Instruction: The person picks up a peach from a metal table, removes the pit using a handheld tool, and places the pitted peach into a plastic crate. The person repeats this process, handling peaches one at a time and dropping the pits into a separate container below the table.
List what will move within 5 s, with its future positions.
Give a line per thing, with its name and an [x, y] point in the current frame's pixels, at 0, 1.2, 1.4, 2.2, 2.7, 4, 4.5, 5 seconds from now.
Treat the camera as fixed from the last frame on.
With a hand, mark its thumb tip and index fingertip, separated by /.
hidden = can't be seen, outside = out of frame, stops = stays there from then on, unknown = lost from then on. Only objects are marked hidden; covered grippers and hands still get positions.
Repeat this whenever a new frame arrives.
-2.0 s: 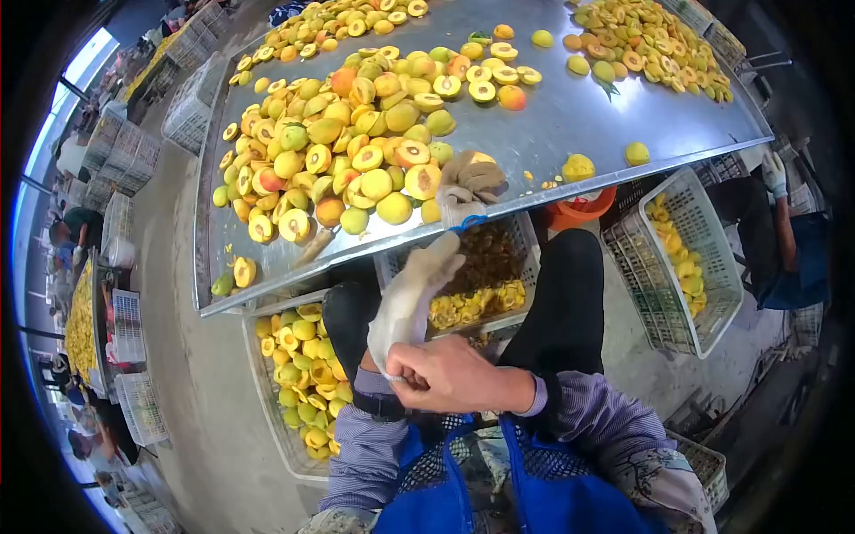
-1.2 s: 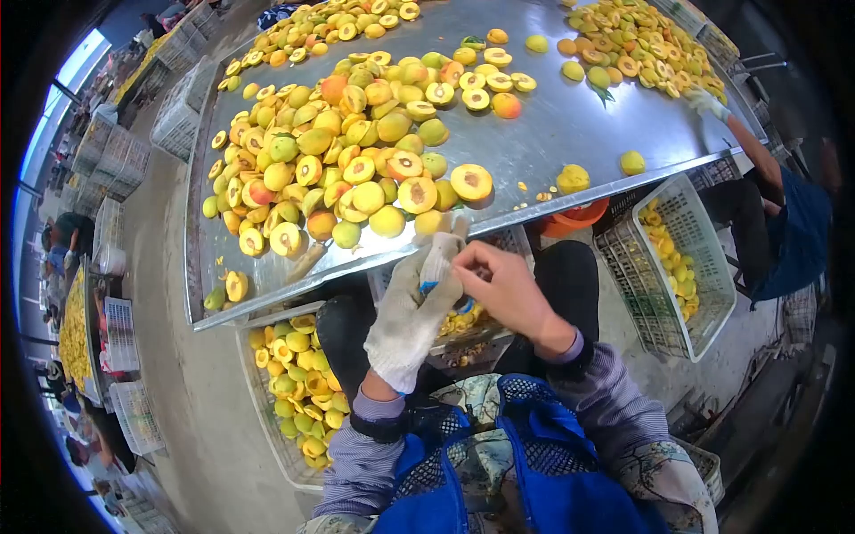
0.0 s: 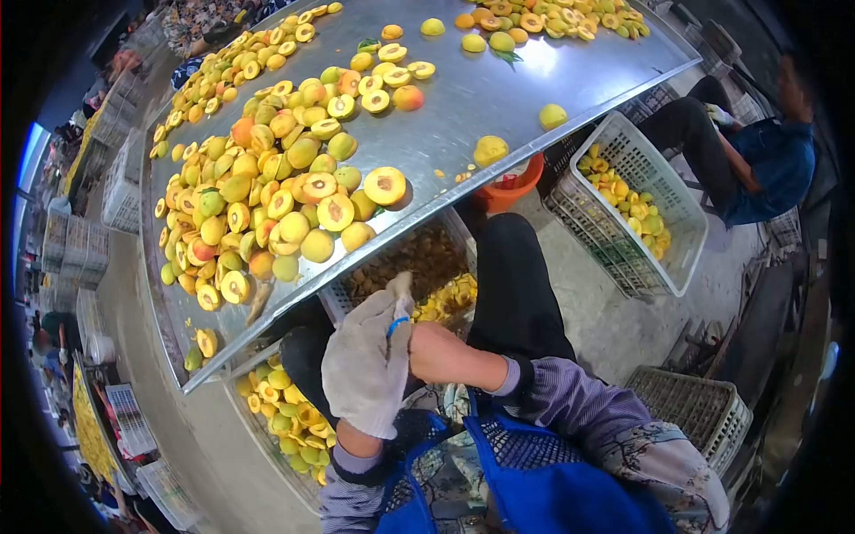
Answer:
left hand: [403, 326]/[397, 306] [440, 373]/[434, 357] [446, 378]/[438, 358] [419, 355]/[413, 348] [430, 375]/[423, 366] [262, 271]/[275, 249] [314, 272]/[318, 233] [466, 340]/[432, 285]
right hand: [393, 352]/[397, 351] [403, 348]/[391, 323] [387, 350]/[374, 313] [401, 237]/[338, 273] [392, 249]/[331, 304] [356, 332]/[343, 287] [462, 207]/[347, 251] [405, 254]/[387, 220]

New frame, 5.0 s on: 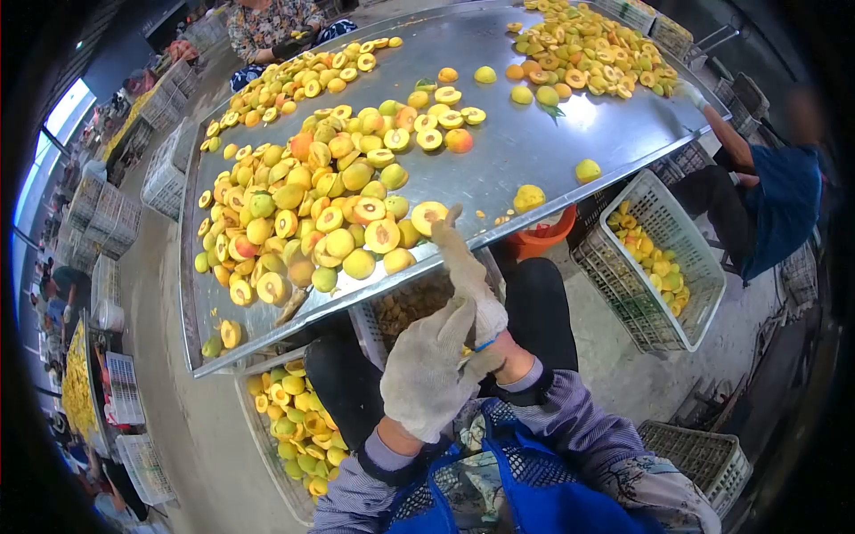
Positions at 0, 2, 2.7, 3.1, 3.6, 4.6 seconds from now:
wooden-handled pitting tool: [293, 304] [293, 304] [293, 304] [296, 297] [408, 292] [418, 305]
left hand: [494, 358]/[472, 305] [479, 394]/[464, 379] [407, 376]/[413, 361] [298, 302]/[290, 296] [373, 295]/[371, 265] [384, 243]/[365, 225]
right hand: [451, 276]/[437, 245] [415, 296]/[411, 255] [405, 304]/[395, 291] [395, 320]/[385, 310] [404, 322]/[407, 284] [413, 328]/[411, 303]

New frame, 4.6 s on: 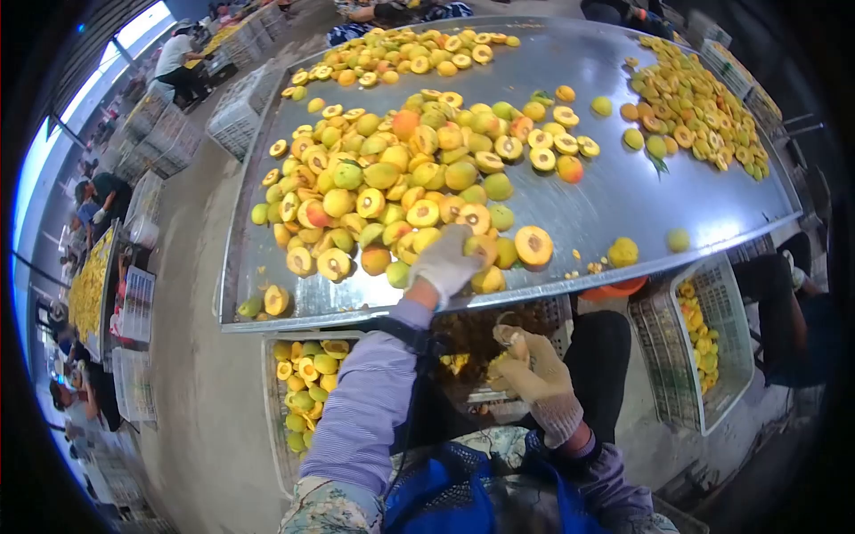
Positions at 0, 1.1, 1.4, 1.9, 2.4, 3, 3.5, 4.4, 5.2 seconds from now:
wooden-handled pitting tool: [514, 344] [500, 393] [498, 405] [495, 424] [522, 395] [525, 378] [526, 367] [483, 377] [440, 380]
yellow peach half: [480, 250] [484, 382] [492, 388] [505, 398] [530, 375] [523, 359] [526, 345] hidden hidden
left hand: [482, 260]/[463, 233] [448, 377]/[477, 323] [501, 381]/[512, 352] [503, 398]/[519, 366] [514, 352]/[531, 340] [503, 323]/[535, 315] [499, 305]/[533, 300] [335, 431]/[315, 420] [352, 398]/[343, 385]
right hand: [503, 367]/[504, 339] [495, 432]/[488, 412] [521, 420]/[501, 421] [517, 429]/[514, 458] [541, 402]/[516, 430] [539, 382]/[510, 398] [540, 377]/[511, 392] [505, 379]/[488, 388] [455, 389]/[450, 389]

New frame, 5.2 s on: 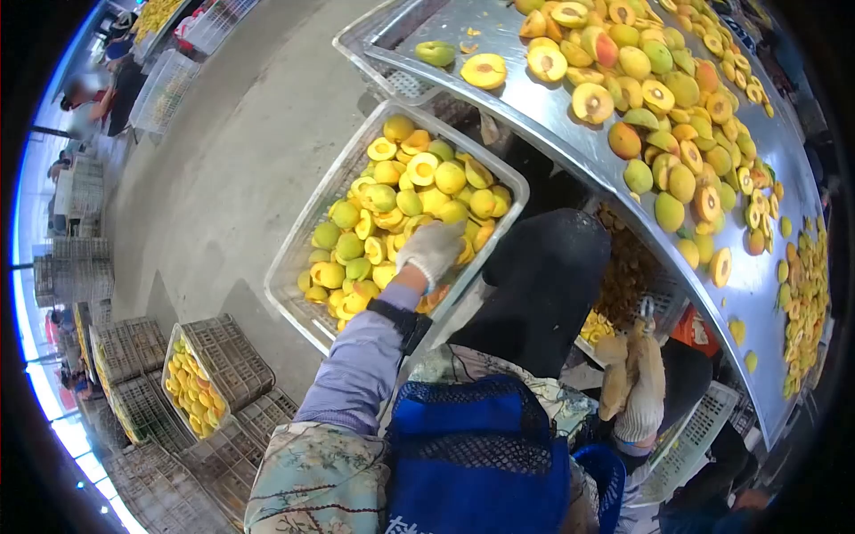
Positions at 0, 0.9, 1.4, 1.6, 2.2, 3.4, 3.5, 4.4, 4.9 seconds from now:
wooden-handled pitting tool: [645, 320] [609, 302] [603, 302] [615, 303] [648, 325] [610, 310] [607, 311] [600, 314] [596, 312]
left hand: [458, 241]/[454, 218] [363, 186]/[367, 167] [390, 127]/[389, 111] [507, 74]/[509, 54] [566, 58]/[555, 26] [329, 280]/[330, 258] [330, 268]/[327, 247] [325, 252]/[324, 247] [354, 195]/[344, 180]
right hand: [649, 339]/[628, 331] [618, 321]/[585, 331] [614, 314]/[571, 332] [625, 315]/[580, 332] [648, 336]/[623, 340] [617, 327]/[581, 337] [612, 325]/[577, 336] [608, 325]/[578, 332] [598, 327]/[570, 334]

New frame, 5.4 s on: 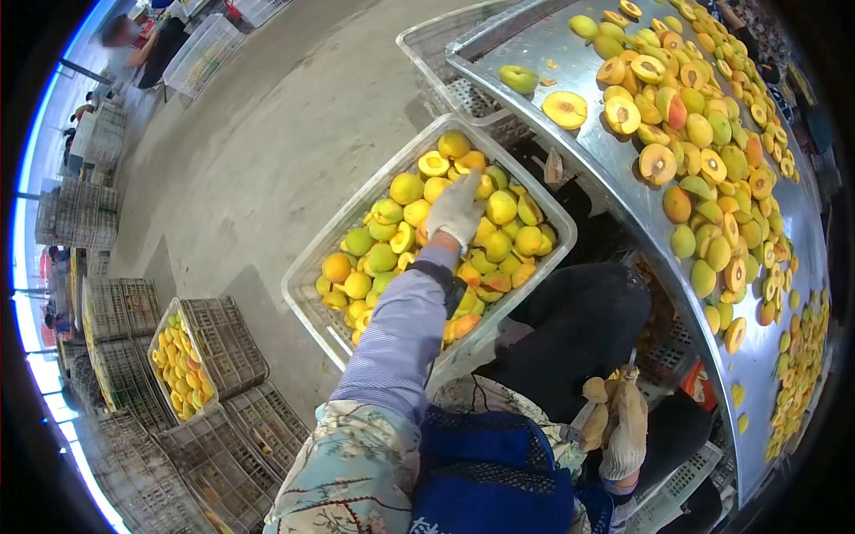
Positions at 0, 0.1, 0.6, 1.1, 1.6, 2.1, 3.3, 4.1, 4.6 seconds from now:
wooden-handled pitting tool: [631, 368] [631, 369] [619, 365] [632, 372] [631, 369] [622, 377] stops
left hand: [482, 204]/[477, 169] [473, 209]/[458, 184] [382, 231]/[366, 216] [435, 255]/[435, 226] [358, 268]/[341, 268] [415, 355]/[407, 343] [348, 343]/[345, 329] [388, 324]/[384, 301] [412, 378]/[412, 355]
right hand: [632, 381]/[598, 387] [632, 377]/[595, 386] [622, 378]/[594, 383] [632, 388]/[603, 391] [629, 387]/[600, 388] [622, 390]/[588, 396] [625, 401]/[593, 397] [619, 399]/[594, 398] [621, 394]/[588, 400]

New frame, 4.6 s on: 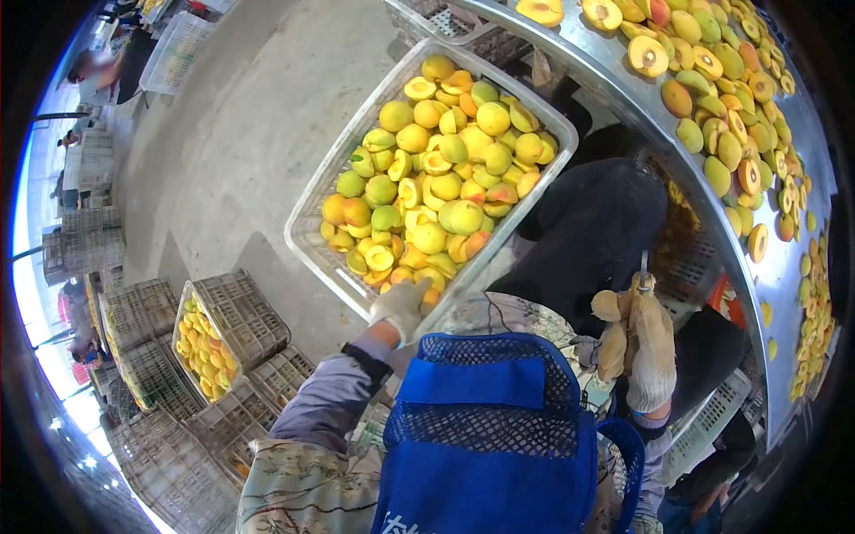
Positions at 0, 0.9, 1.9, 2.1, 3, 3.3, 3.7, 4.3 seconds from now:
wooden-handled pitting tool: [644, 278] [628, 277] [656, 295] [662, 307] [737, 348] [743, 339] [746, 344] [749, 351]
yellow peach half: [748, 176] [748, 176] [748, 176] [748, 176] hidden hidden [769, 268] [772, 311]
left hand: [427, 309]/[425, 284] [485, 228]/[478, 186] [539, 161]/[540, 140] [669, 267]/[682, 216] [768, 203]/[773, 190] [752, 177]/[752, 171] [773, 275]/[767, 238] [783, 288]/[779, 274]
right hand: [649, 293]/[614, 305] [634, 288]/[597, 307] [649, 314]/[615, 321] [672, 321]/[624, 331] [740, 356]/[717, 349] [745, 343]/[726, 327] [760, 350]/[743, 322] [745, 367]/[736, 352]

